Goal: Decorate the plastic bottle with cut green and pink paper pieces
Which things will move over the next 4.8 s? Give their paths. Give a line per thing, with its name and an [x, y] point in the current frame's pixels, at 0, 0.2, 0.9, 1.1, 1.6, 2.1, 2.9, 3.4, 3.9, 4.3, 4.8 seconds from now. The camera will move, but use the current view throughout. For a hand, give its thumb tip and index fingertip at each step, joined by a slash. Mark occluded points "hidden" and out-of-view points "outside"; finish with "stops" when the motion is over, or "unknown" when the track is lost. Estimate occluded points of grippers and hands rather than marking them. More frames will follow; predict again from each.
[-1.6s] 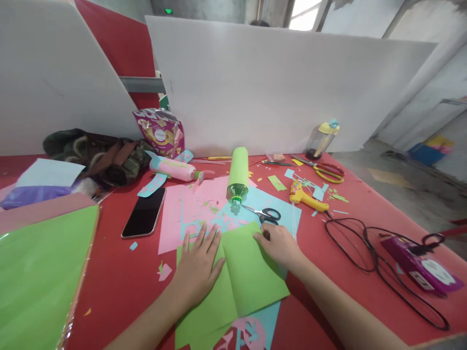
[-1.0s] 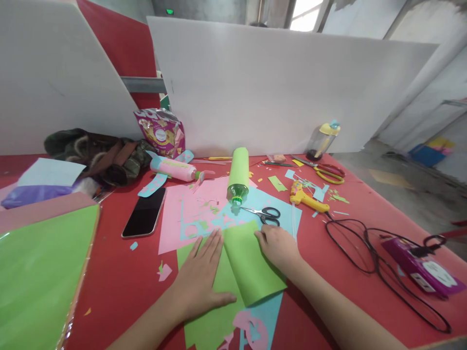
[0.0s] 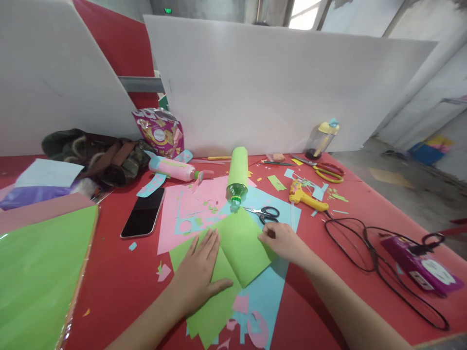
large green paper sheet: [219, 272] [219, 272] [218, 273] [216, 272] [210, 277] [204, 282] [195, 289] stops
green paper piece: hidden hidden hidden hidden [243, 240] [245, 236] [254, 249] [241, 245] [235, 263] [239, 283] [245, 276]
left hand: [233, 281]/[221, 237] [232, 288]/[220, 237] [232, 291]/[219, 235] [233, 283]/[221, 236] unknown
right hand: [260, 234]/[265, 241] [260, 233]/[264, 244] [259, 237]/[268, 248] [262, 239]/[271, 248] [267, 242]/[272, 251] [272, 234]/[268, 239] [269, 221]/[267, 219] [267, 217]/[261, 217] [260, 257]/[240, 220] [250, 265]/[242, 230] [238, 259]/[244, 229]

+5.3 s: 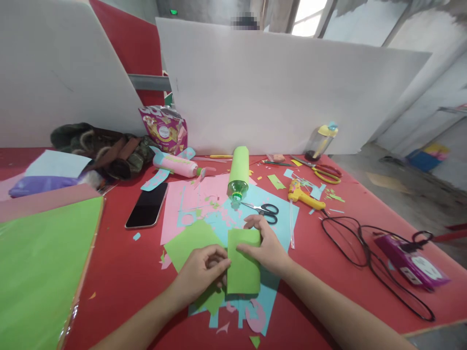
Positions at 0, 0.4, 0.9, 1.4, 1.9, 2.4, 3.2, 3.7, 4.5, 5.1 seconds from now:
green paper piece: [243, 262] [240, 262] [232, 246] [233, 246] [232, 247] [232, 247] [232, 253] [233, 258] [236, 240] [224, 250]
left hand: [234, 260]/[226, 264] [232, 261]/[223, 267] [222, 247]/[216, 254] [221, 246]/[218, 249] [221, 245]/[219, 252] [221, 245]/[218, 253] [222, 247]/[217, 256] [223, 251]/[217, 260] [212, 235]/[212, 248] [219, 242]/[215, 258]
right hand: [239, 245]/[246, 226] [237, 247]/[245, 223] [239, 241]/[242, 219] [238, 243]/[242, 220] [237, 244]/[241, 221] [237, 244]/[241, 222] [241, 237]/[243, 240] [241, 235]/[249, 241] [248, 236]/[240, 243] [233, 251]/[241, 256]

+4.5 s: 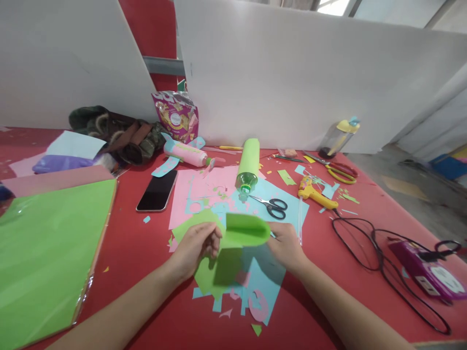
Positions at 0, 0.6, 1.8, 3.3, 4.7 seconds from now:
green paper piece: [244, 231] [232, 240] [237, 257] [245, 273] [241, 261]
left hand: [221, 224]/[219, 237] [227, 232]/[222, 248] [235, 242]/[223, 261] [235, 252]/[232, 258] [232, 240]/[234, 248]
right hand: [256, 229]/[247, 235] [240, 243]/[247, 248] [248, 231]/[258, 240] [243, 245]/[241, 250] [248, 241]/[243, 248]

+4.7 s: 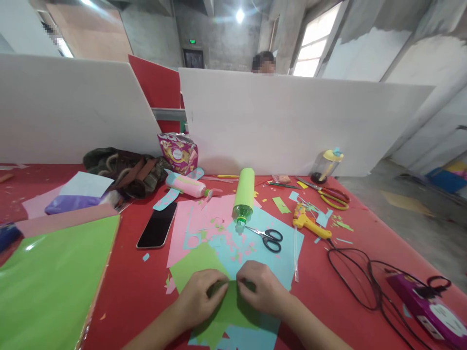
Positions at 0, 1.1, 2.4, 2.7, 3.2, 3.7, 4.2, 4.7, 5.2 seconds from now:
green paper piece: [235, 304] [228, 281] [226, 284] [226, 282] [226, 272] [227, 275] [226, 285] [226, 265] [225, 276]
left hand: [226, 280]/[228, 289] [220, 260]/[222, 267] [223, 267]/[224, 275] [221, 264]/[224, 272] [213, 254]/[216, 262] [221, 259]/[224, 255] [221, 266]/[224, 277] [208, 251]/[215, 253] [217, 259]/[225, 263]
right hand: [242, 281]/[237, 289] [242, 264]/[237, 270] [232, 267]/[230, 275] [234, 267]/[233, 275] [241, 256]/[237, 265] [240, 256]/[235, 263] [233, 267]/[235, 277] [248, 248]/[246, 256] [236, 260]/[230, 259]

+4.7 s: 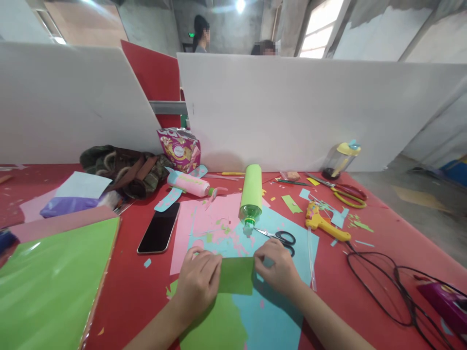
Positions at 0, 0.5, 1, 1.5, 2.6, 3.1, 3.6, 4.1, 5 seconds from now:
green paper piece: [235, 275] [235, 289] [239, 299] [226, 255] [241, 248] [240, 246] [241, 254] [233, 269] [244, 292]
left hand: [215, 259]/[223, 261] [225, 269]/[234, 273] [229, 275]/[238, 280] [212, 247]/[215, 250] [219, 260]/[216, 236] [219, 260]/[226, 258] [222, 262]/[221, 267] [217, 259]/[205, 267] [227, 280]/[234, 275]
right hand: [259, 254]/[257, 264] [247, 269]/[240, 268] [248, 277]/[246, 288] [264, 249]/[262, 255] [254, 250]/[254, 244] [253, 250]/[254, 246] [255, 247]/[255, 244] [251, 261]/[248, 240] [253, 254]/[246, 255]

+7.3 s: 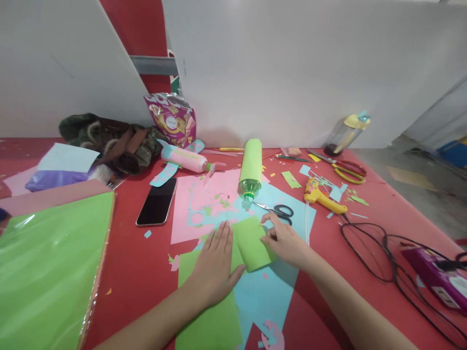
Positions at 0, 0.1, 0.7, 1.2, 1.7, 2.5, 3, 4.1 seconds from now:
green paper piece: [236, 249] [237, 249] [228, 255] [230, 257] [229, 253] [229, 253] [226, 252] [235, 245]
small green paper piece: hidden hidden [254, 244] [259, 242] [259, 242] [259, 242] [259, 242] [254, 229]
left hand: [243, 263]/[231, 230] [243, 263]/[231, 230] [243, 263]/[231, 230] [243, 262]/[232, 229] [228, 240]/[218, 229] [228, 243]/[218, 229] [225, 241]/[219, 223] [219, 228]/[217, 227]
right hand: [264, 237]/[260, 227] [266, 240]/[260, 229] [271, 250]/[268, 240] [277, 235]/[278, 228] [279, 216]/[273, 214] [280, 218]/[274, 217] [281, 218]/[274, 218] [262, 232]/[254, 225]

